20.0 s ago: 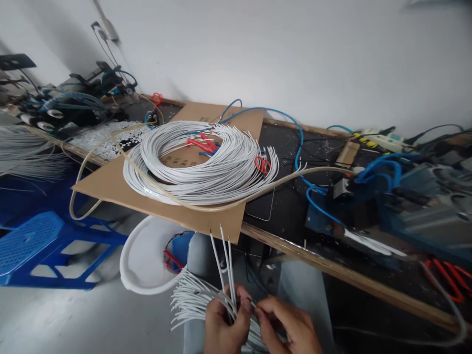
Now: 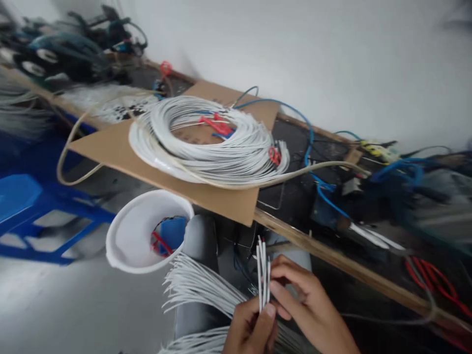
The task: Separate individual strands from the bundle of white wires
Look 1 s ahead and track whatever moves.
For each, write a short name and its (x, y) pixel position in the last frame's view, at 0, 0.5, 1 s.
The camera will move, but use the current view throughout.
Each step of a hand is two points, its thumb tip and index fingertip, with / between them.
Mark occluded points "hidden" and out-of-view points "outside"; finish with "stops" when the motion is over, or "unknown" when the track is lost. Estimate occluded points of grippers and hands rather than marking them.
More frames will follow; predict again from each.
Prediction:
left hand: (273, 307)/(279, 308) (297, 300)/(286, 295) (287, 310)/(288, 314)
right hand: (263, 273)/(265, 290) (293, 303)/(279, 317) (283, 316)/(264, 313)

